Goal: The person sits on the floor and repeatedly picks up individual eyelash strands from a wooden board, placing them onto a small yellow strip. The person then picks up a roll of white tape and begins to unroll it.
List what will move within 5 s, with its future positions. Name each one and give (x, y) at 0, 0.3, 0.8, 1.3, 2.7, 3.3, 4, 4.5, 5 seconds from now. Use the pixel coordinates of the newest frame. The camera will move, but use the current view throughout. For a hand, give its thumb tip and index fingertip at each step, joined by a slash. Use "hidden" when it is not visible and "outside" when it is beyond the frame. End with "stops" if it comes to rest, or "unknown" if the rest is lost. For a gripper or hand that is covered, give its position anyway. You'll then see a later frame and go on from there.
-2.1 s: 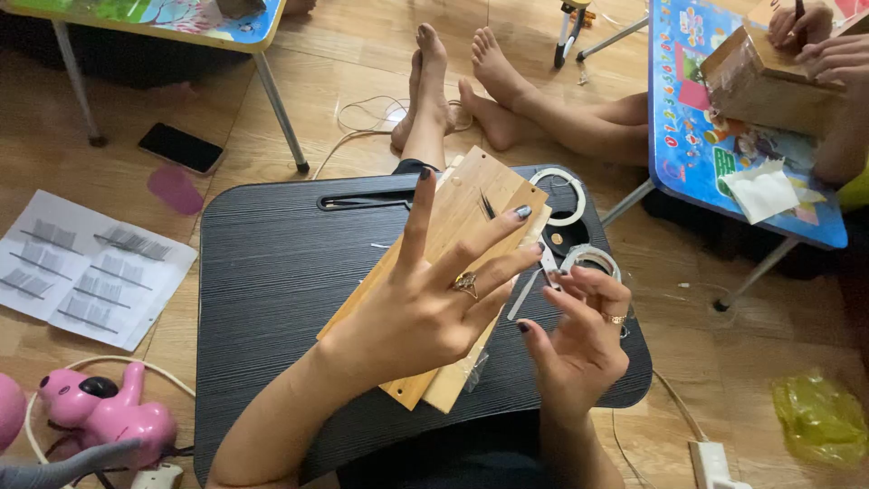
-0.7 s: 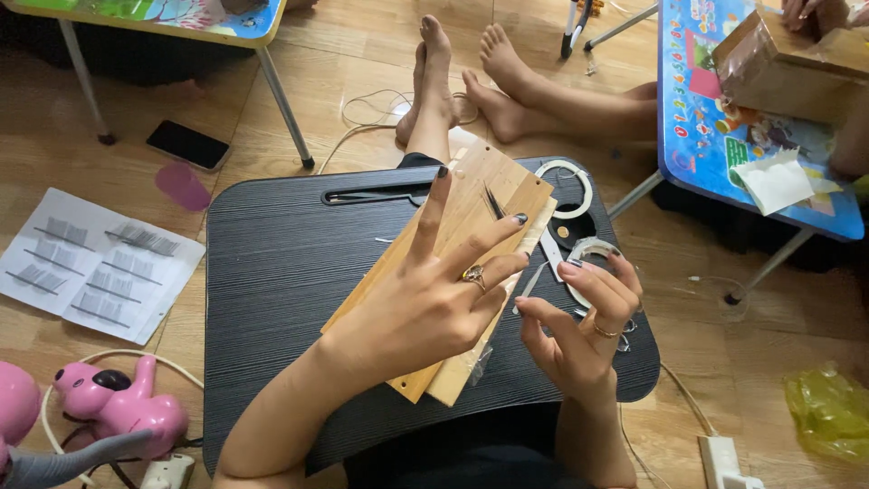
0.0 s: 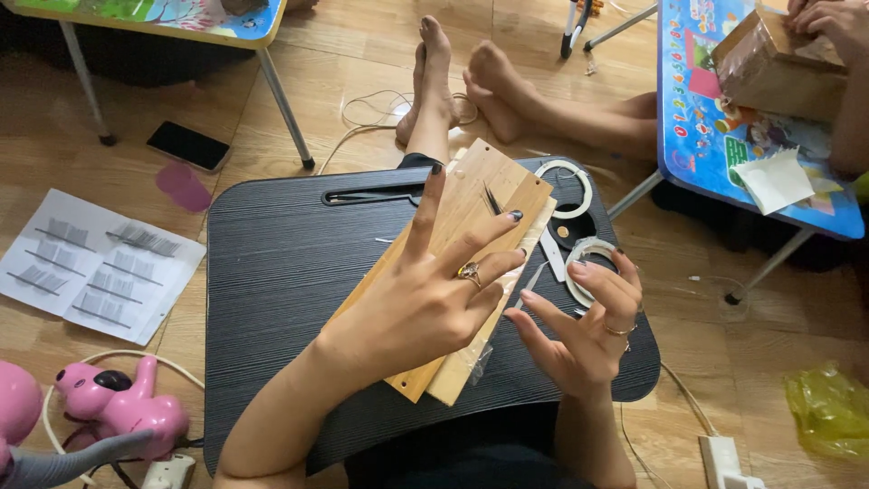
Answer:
white eyelash card with yellow strip: hidden hidden (440, 304) (452, 292) (435, 236) (441, 233) (447, 280) (447, 282) (440, 291)
left hand: (506, 289)/(488, 296) (515, 294)/(497, 290) (448, 289)/(407, 188) (443, 329)/(432, 262) (438, 258)/(422, 227) (423, 238)/(428, 194) (449, 263)/(447, 235) (441, 269)/(454, 236) (442, 279)/(456, 244)
right hand: (513, 311)/(522, 303) (511, 303)/(513, 308) (494, 210)/(492, 214) (483, 191)/(482, 198) (478, 188)/(479, 189) (508, 227)/(504, 228) (476, 272)/(480, 272) (482, 284)/(487, 289) (477, 291)/(482, 294)

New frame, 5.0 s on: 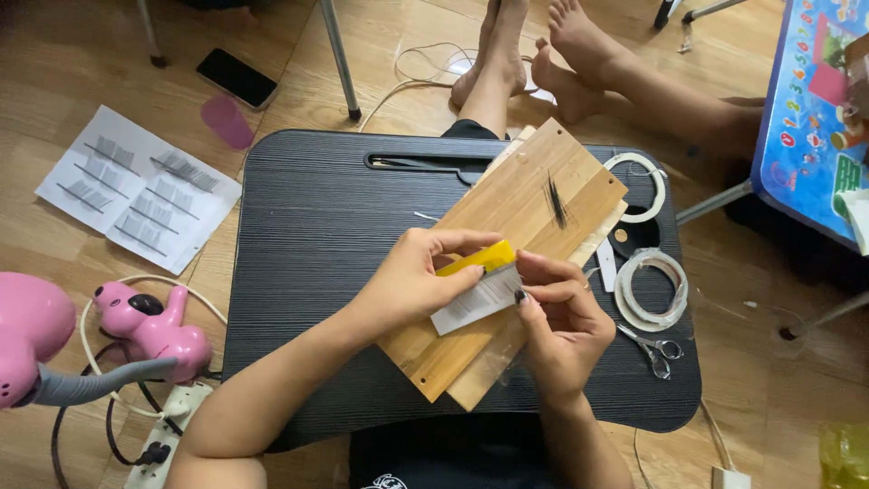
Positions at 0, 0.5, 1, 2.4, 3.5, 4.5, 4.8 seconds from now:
white eyelash card with yellow strip: (477, 287) (470, 290) (462, 287) (462, 287) (458, 282) (464, 296) (464, 296)
left hand: (481, 274)/(504, 237) (476, 277)/(496, 244) (467, 343)/(462, 268) (453, 336)/(456, 258) (439, 297)/(454, 252) (487, 258)/(492, 234) (496, 270)/(487, 272)
right hand: (518, 295)/(523, 299) (519, 287)/(526, 290) (570, 268)/(558, 254) (621, 213)/(621, 209) (560, 146)/(565, 154) (511, 249)/(510, 264) (511, 285)/(526, 264)

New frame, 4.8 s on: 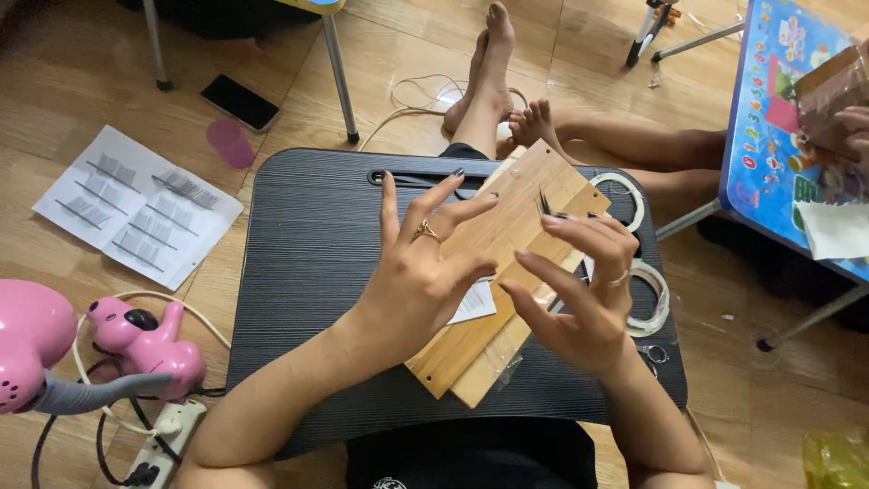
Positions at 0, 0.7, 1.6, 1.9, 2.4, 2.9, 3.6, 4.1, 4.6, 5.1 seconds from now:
left hand: (494, 266)/(486, 269) (459, 343)/(441, 267) (480, 319)/(473, 293) (478, 317)/(473, 300) (480, 319)/(473, 299) (481, 320)/(473, 298) (481, 329)/(494, 288) (477, 325)/(499, 270) (478, 322)/(493, 269) (479, 321)/(491, 271)
right hand: (508, 279)/(521, 259) (518, 299)/(522, 302) (506, 303)/(511, 309) (501, 303)/(505, 305) (501, 298)/(503, 301) (501, 299)/(502, 302) (496, 299)/(500, 294) (587, 245)/(578, 240) (592, 236)/(588, 238) (532, 271)/(540, 229)

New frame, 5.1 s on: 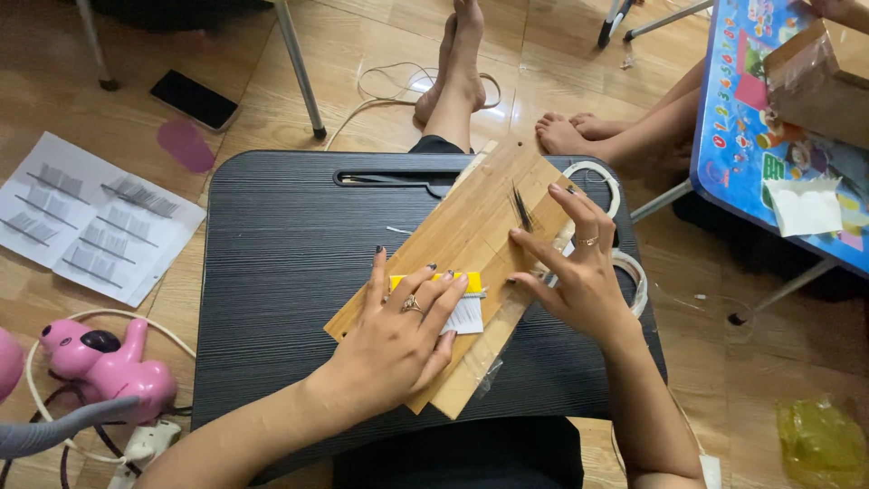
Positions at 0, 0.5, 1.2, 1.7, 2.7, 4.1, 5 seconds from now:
right hand: (509, 275)/(515, 231) (513, 287)/(513, 242) (537, 287)/(526, 280) (526, 151)/(530, 147) (512, 160)/(513, 153) (482, 307)/(485, 308) (477, 306)/(478, 305)

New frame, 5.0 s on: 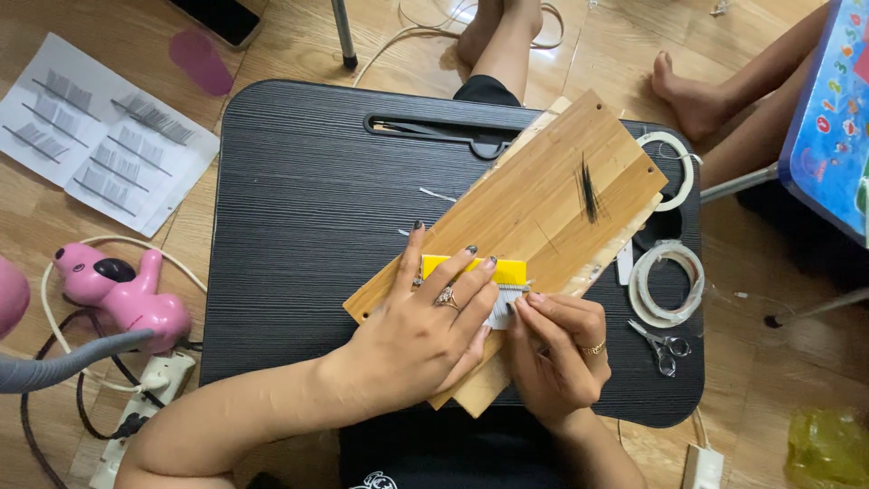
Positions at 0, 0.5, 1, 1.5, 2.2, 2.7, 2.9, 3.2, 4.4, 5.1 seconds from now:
left hand: (489, 331)/(495, 285) (490, 333)/(494, 288) (489, 332)/(493, 289) (490, 332)/(517, 282) (486, 332)/(523, 270) (488, 329)/(517, 268) stops
right hand: (517, 304)/(520, 306) (520, 304)/(523, 303) (517, 304)/(523, 303) (512, 301)/(519, 302) (630, 249)/(629, 237) (663, 222)/(628, 208) (656, 220)/(646, 211) (640, 209)/(638, 208) (636, 218)/(635, 218) (595, 133)/(587, 135)

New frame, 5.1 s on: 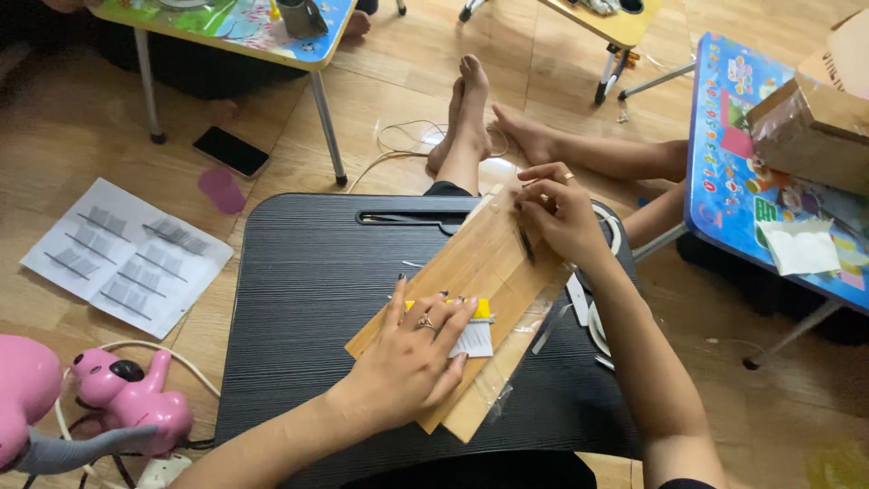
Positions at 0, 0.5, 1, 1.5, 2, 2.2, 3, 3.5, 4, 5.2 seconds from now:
left hand: (465, 357)/(476, 301) (464, 358)/(474, 301) (464, 357)/(476, 302) (465, 356)/(467, 312) (469, 351)/(465, 314) (468, 349)/(465, 315) (466, 352)/(467, 313) (467, 356)/(479, 314) stops
right hand: (524, 204)/(518, 206) (531, 202)/(526, 202) (519, 201)/(517, 204) (534, 257)/(532, 263) (495, 331)/(498, 338) (494, 331)/(498, 337) (491, 326)/(493, 334) (485, 325)/(490, 334) (487, 329)/(489, 336) (568, 307)/(572, 323)

